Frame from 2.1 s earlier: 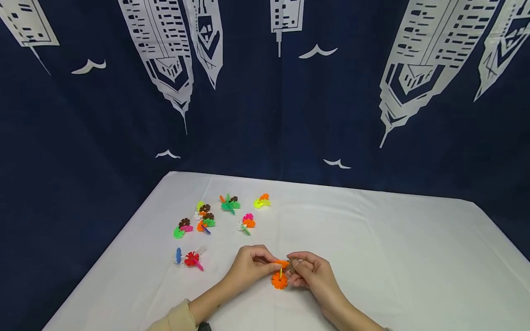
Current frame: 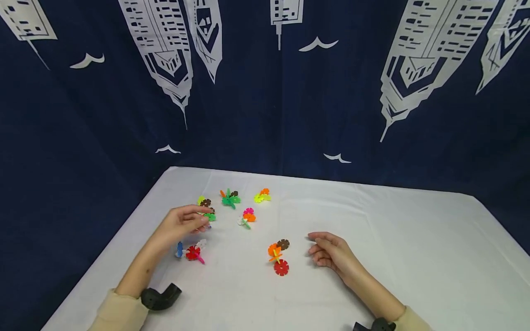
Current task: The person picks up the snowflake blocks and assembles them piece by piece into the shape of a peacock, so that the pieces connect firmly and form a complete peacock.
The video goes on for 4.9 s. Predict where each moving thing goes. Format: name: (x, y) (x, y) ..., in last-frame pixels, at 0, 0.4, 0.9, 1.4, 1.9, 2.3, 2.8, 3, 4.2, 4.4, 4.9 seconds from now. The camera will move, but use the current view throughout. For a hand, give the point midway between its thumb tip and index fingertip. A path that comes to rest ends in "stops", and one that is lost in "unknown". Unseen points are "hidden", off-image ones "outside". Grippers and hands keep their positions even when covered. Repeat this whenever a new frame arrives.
mostly green snowflake cluster: (229, 199) (229, 199) (229, 199) (232, 200) (232, 194) (234, 202) (276, 268) (278, 276) (277, 279) (279, 281) (280, 287)
yellow and orange snowflake cluster: (263, 196) (263, 196) (263, 196) (263, 196) (268, 197) (296, 209) (294, 233) (294, 235) (289, 242) (288, 244) (290, 250)
left hand: (216, 218) (181, 209) (217, 190) (229, 201) (229, 192) (234, 202) (276, 264) (280, 272) (279, 275) (281, 275) (282, 280)
right hand: (317, 238) (312, 225) (292, 195) (276, 196) (280, 199) (304, 211) (307, 235) (308, 237) (297, 247) (296, 248) (292, 248)

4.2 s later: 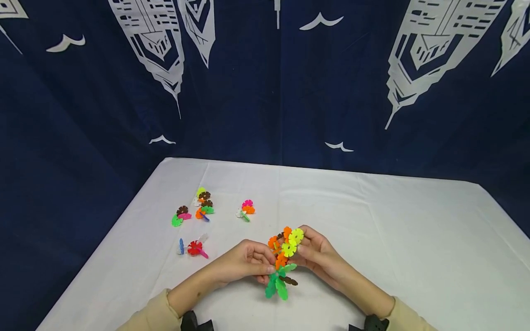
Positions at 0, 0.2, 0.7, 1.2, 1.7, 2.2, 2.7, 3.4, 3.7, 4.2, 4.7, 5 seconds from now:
mostly green snowflake cluster: (279, 279) (281, 282) (283, 288) (286, 285) (284, 266) (287, 256) (287, 262) (286, 262) (285, 275) (288, 277) (294, 274) (301, 264)
yellow and orange snowflake cluster: (291, 242) (291, 244) (293, 251) (293, 245) (291, 226) (296, 220) (297, 224) (293, 223) (313, 242) (318, 245) (319, 241) (320, 235)
left hand: (281, 271) (283, 272) (284, 277) (288, 274) (287, 254) (291, 244) (296, 245) (294, 246) (297, 261) (300, 265) (301, 270) (289, 271)
right hand: (299, 243) (298, 244) (294, 245) (294, 236) (296, 241) (290, 253) (293, 255) (305, 234) (302, 238) (301, 257) (304, 254) (316, 249)

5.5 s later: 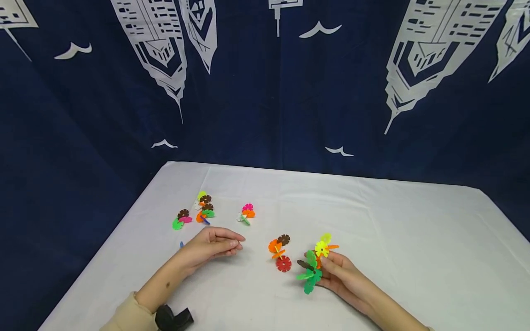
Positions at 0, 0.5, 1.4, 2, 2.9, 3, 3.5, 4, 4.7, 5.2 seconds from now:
mostly green snowflake cluster: (311, 273) (310, 275) (311, 275) (304, 279) (305, 301) (307, 297) (311, 293) (310, 292) (312, 303) (311, 301)
yellow and orange snowflake cluster: (324, 246) (320, 246) (320, 246) (318, 250) (303, 262) (301, 260) (299, 257) (302, 256) (299, 264) (299, 264)
white, pink, orange and green snowflake cluster: (247, 214) (247, 214) (245, 213) (269, 242) (286, 268) (285, 265) (285, 262) (288, 260) (285, 273) (287, 272)
left hand: (247, 242) (242, 208) (249, 215) (278, 242) (294, 266) (294, 263) (295, 259) (294, 256) (291, 282) (293, 282)
right hand: (320, 259) (317, 259) (317, 258) (312, 263) (304, 276) (306, 272) (306, 270) (306, 269) (304, 279) (304, 279)

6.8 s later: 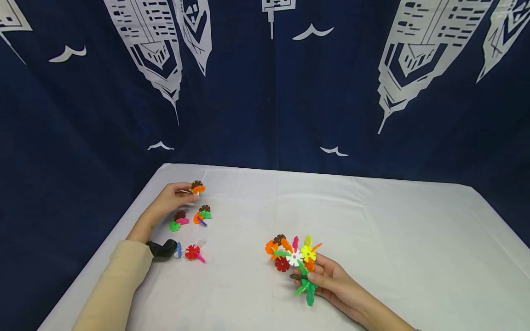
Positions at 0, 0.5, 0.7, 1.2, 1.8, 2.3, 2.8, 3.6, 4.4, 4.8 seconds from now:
mostly green snowflake cluster: (306, 284) (306, 280) (305, 279) (297, 280) (296, 278) (300, 278) (302, 282) (299, 286) (296, 286) (295, 283)
yellow and orange snowflake cluster: (309, 252) (313, 248) (314, 248) (315, 253) (318, 258) (317, 252) (312, 253) (312, 254) stops
white, yellow, brown and orange snowflake cluster: (197, 188) (229, 215) (262, 247) (275, 255) (274, 254) (282, 256) (279, 264) (280, 268) (275, 271) (276, 268)
left hand: (203, 193) (241, 215) (271, 249) (286, 260) (284, 259) (286, 265) (286, 262) (288, 265) stops
right hand: (308, 264) (311, 261) (311, 261) (307, 265) (307, 268) (309, 262) (307, 263) (304, 268) (303, 277) (303, 271)

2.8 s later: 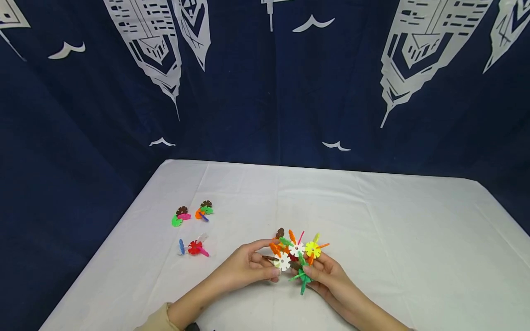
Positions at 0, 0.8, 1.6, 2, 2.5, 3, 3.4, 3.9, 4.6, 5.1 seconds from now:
mostly green snowflake cluster: (303, 277) (300, 281) (297, 281) (296, 278) (292, 280) (295, 273) (297, 273) (301, 267) (298, 260) (293, 263)
yellow and orange snowflake cluster: (313, 248) (313, 250) (312, 257) (312, 253) (310, 254) (317, 247) (317, 247) (323, 245) (326, 242) (322, 245)
white, pink, orange and green snowflake cluster: (296, 246) (294, 250) (290, 255) (290, 250) (290, 248) (298, 241) (298, 241) (305, 237) (307, 229) (304, 235)
white, yellow, brown and orange snowflake cluster: (279, 259) (281, 263) (275, 266) (276, 264) (274, 263) (281, 256) (282, 257) (289, 248) (288, 233) (283, 240)
orange, blue, green and brown snowflake cluster: (204, 211) (204, 211) (204, 211) (204, 211) (204, 211) (204, 211) (203, 212) (225, 226) (267, 251) (266, 255)
left hand: (286, 257) (289, 260) (293, 265) (292, 262) (286, 256) (190, 202) (212, 210) unknown
right hand: (308, 258) (305, 263) (303, 273) (303, 266) (303, 276) (309, 271) (311, 271) (313, 265) (313, 258) (309, 262)

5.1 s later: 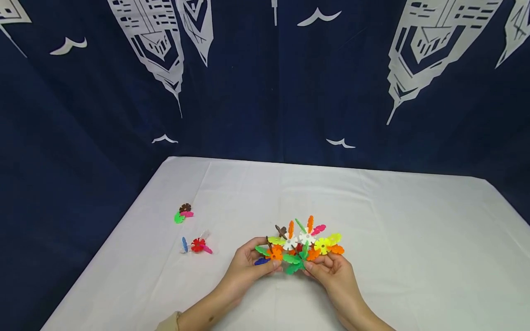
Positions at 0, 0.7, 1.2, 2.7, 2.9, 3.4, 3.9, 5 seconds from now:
mostly green snowflake cluster: (296, 262) (297, 262) (296, 263) (292, 269) (291, 271) (305, 254) (309, 252) (313, 250)
yellow and orange snowflake cluster: (325, 245) (325, 246) (327, 248) (323, 256) (321, 260) (334, 247) (337, 244) (348, 243)
white, pink, orange and green snowflake cluster: (307, 234) (308, 234) (309, 237) (307, 245) (306, 248) (322, 232) (325, 228) (336, 225)
white, yellow, brown and orange snowflake cluster: (287, 239) (287, 240) (283, 242) (281, 248) (281, 249) (301, 232) (304, 227) (314, 223)
orange, blue, green and brown snowflake cluster: (269, 255) (271, 255) (270, 255) (271, 262) (270, 264) (283, 246) (288, 241) (292, 239)
green, pink and brown snowflake cluster: (183, 213) (183, 213) (183, 213) (183, 213) (183, 213) (183, 213) (183, 213) (281, 259)
left hand: (284, 252) (281, 245) (284, 248) (281, 254) (281, 254) (248, 216) (185, 212) (290, 259)
right hand: (313, 261) (314, 263) (314, 263) (308, 272) (305, 275) (315, 259) (320, 254) (329, 254)

